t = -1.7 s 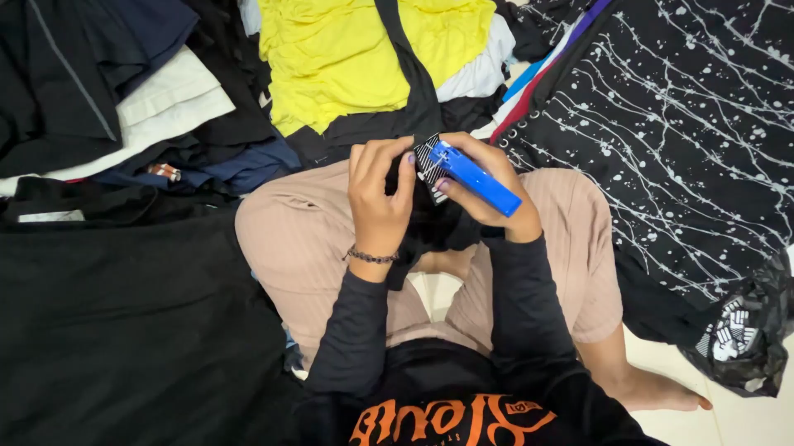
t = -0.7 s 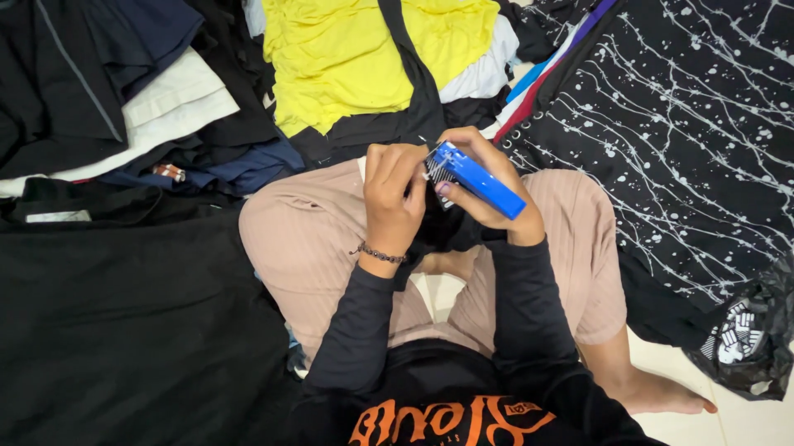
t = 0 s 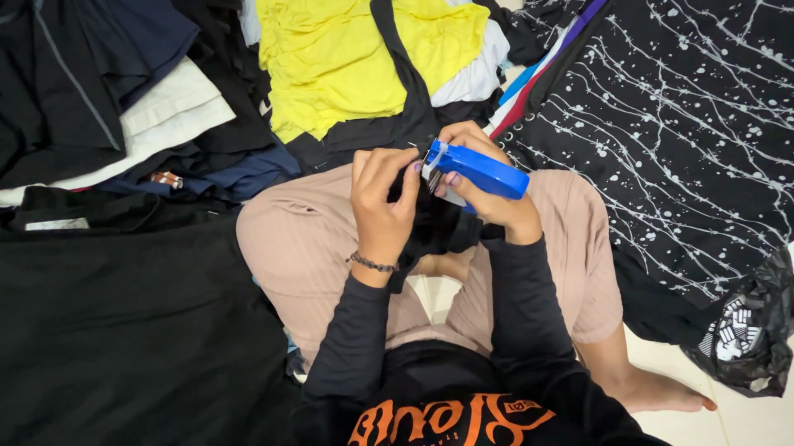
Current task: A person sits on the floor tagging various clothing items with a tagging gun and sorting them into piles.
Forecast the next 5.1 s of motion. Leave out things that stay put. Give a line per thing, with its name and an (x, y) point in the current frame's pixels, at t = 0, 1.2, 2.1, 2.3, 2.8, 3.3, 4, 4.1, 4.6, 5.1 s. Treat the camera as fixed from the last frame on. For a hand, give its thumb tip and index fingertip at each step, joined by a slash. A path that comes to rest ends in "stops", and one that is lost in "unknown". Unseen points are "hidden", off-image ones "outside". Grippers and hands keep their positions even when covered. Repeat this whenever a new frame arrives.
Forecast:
blue tagging gun: (479, 171) (468, 167) (466, 168) (465, 164) (475, 166) (485, 165) (536, 156) (542, 160) (605, 177) (710, 251)
black long-sleeved shirt: (434, 225) (431, 223) (431, 222) (428, 224) (420, 225) (420, 226) (432, 212) (428, 218) (450, 222) (518, 229)
black and white striped tag: (433, 177) (424, 171) hidden hidden (398, 166) (398, 168) (397, 163) (399, 168) (432, 181) (555, 203)
left hand: (418, 161)/(423, 154) (410, 159)/(416, 145) (410, 162)/(413, 153) (412, 159)/(405, 151) (385, 150)/(380, 154) (385, 152)/(380, 150) (377, 148)/(371, 141) (377, 150)/(371, 143) (411, 160)/(407, 154) (553, 174)/(550, 167)
right hand: (442, 177)/(442, 172) (433, 164)/(436, 175) (432, 164)/(436, 185) (427, 166)/(434, 188) (441, 161)/(441, 187) (442, 161)/(452, 181) (496, 158)/(493, 171) (502, 156)/(497, 170) (581, 170)/(559, 182) (673, 216)/(660, 225)

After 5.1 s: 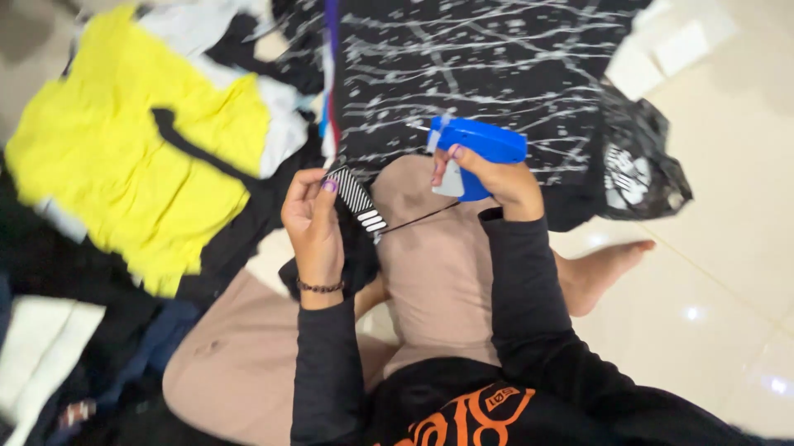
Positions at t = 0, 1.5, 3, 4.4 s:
blue tagging gun: (478, 146) (626, 150) stops
black long-sleeved shirt: (347, 242) (365, 217) (251, 291) (247, 254)
black and white striped tag: (356, 199) (459, 175) (184, 288) (208, 260)
left hand: (332, 182)/(327, 177) (450, 151)/(451, 147) (156, 286)/(147, 280) (118, 342)/(127, 365)
right hand: (431, 144)/(438, 152) (627, 137)/(636, 131) (199, 259)/(229, 249) (280, 77)/(291, 109)

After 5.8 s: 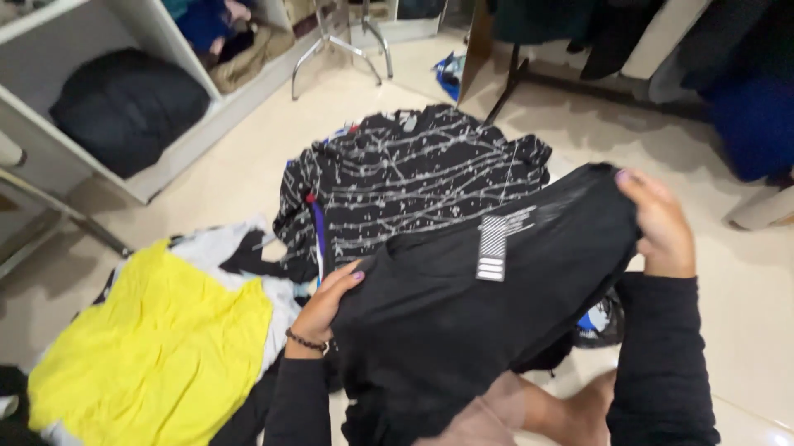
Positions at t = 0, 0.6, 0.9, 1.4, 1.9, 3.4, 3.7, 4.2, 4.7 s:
black long-sleeved shirt: (465, 310) (433, 262) (433, 259) (441, 220) (457, 191) (402, 184) (404, 192) (403, 201) (422, 213)
black and white striped tag: (493, 248) (443, 213) (443, 213) (455, 139) (449, 146) (399, 102) stops
left hand: (356, 279)/(370, 266) (347, 219)/(346, 212) (343, 208)/(342, 222) (354, 131)/(354, 128) (409, 194)/(405, 202) (347, 217)/(360, 218) (371, 236)/(378, 235) (377, 255)/(385, 254) (374, 278)/(368, 274)
right hand: (626, 181)/(619, 171) (533, 172)/(539, 169) (532, 174)/(534, 174) (496, 76)/(500, 71) (511, 52)/(506, 58) (481, 213)/(470, 219) (436, 236)/(452, 217) (459, 231)/(468, 227) (518, 260)/(529, 265)

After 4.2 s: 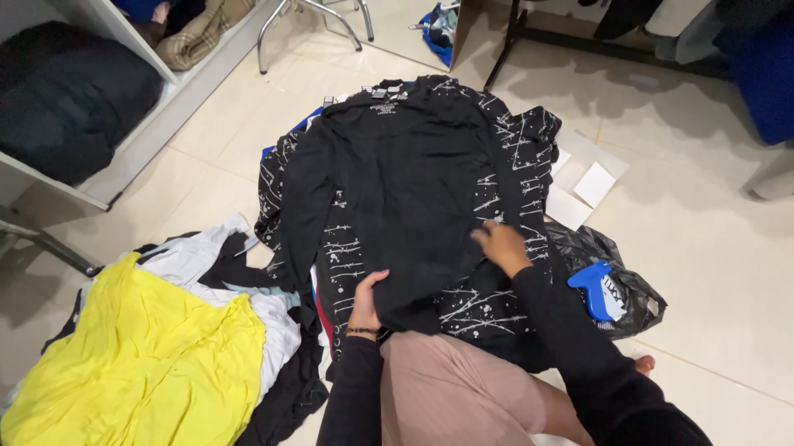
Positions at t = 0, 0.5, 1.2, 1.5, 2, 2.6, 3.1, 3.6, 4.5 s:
black long-sleeved shirt: (409, 204) (432, 217) (422, 205) (424, 216) (418, 230) (404, 203) (417, 211) (413, 209) (405, 205)
left hand: (386, 271)/(394, 267) (385, 295)/(376, 289) (380, 267)/(358, 248) (377, 264)/(357, 246) (343, 164)/(338, 152) (309, 59)/(299, 57) (332, 153)/(308, 130) (267, 172)/(263, 176) (418, 274)/(402, 243)
right hand: (476, 234)/(484, 228) (544, 264)/(555, 268) (515, 56)/(519, 51) (479, 109)/(483, 79) (444, 110)/(446, 91) (464, 40)/(465, 40) (494, 118)/(501, 97) (541, 123)/(549, 118) (448, 247)/(448, 220)

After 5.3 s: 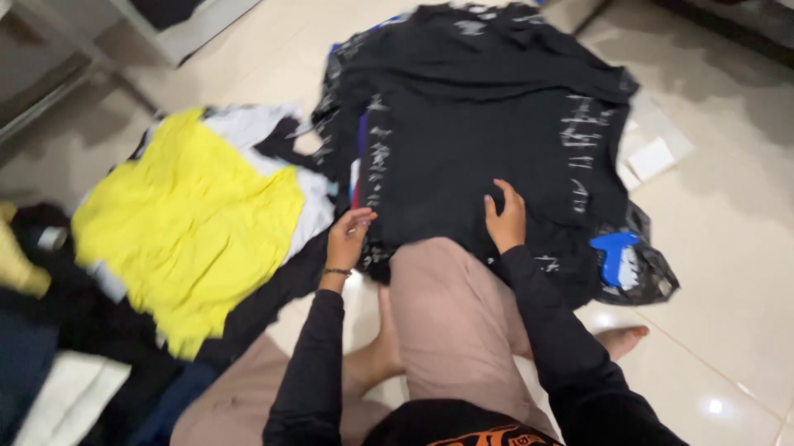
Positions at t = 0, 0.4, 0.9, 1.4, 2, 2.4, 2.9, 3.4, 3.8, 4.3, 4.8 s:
yellow long-sleeved shirt: (192, 223) (192, 223) (192, 223) (192, 223) (159, 268) (208, 290) (214, 294) (225, 283) (227, 289) (254, 326) (241, 330)
left hand: (364, 224)/(370, 209) (235, 333)/(239, 317) (192, 354)/(191, 343) (190, 351)/(191, 340) (215, 346)/(198, 332) (234, 345)/(233, 330) (237, 339)/(238, 329) (219, 325)/(175, 322) (238, 325)/(236, 315) (236, 316)/(232, 302) (212, 341)/(212, 320)
right hand: (486, 199)/(495, 180) (347, 256)/(341, 238) (272, 300)/(258, 281) (244, 308)/(232, 295) (256, 332)/(247, 315) (305, 373)/(312, 353) (272, 308)/(265, 295) (291, 287)/(299, 254) (284, 296)/(284, 297) (280, 296)/(291, 313) (247, 295)/(239, 294)

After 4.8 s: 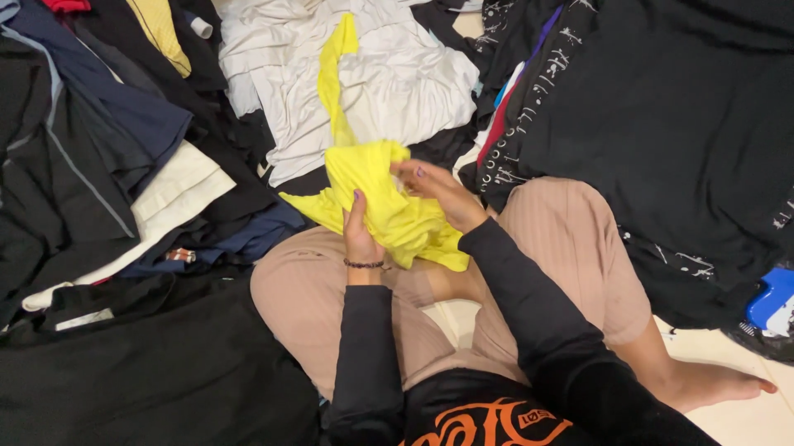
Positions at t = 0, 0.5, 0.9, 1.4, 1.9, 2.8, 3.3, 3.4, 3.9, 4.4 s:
yellow long-sleeved shirt: (385, 198) (397, 209) (403, 218) stops
left hand: (354, 195)/(355, 176) (392, 205)/(366, 168) (414, 215)/(414, 212) (395, 198)/(397, 195) (396, 200)/(396, 194) (390, 197)/(395, 187) (398, 200)/(393, 183) (395, 199)/(390, 183) (397, 197)/(391, 187) (387, 195)/(380, 184)
right hand: (414, 168)/(399, 163) (426, 189)/(411, 144) (435, 183)/(426, 136) (404, 208)/(408, 188) (407, 194)/(408, 193) (414, 183)/(411, 184) (406, 188)/(410, 188) (407, 188)/(411, 189) (407, 196)/(404, 195) (437, 167)/(428, 174)

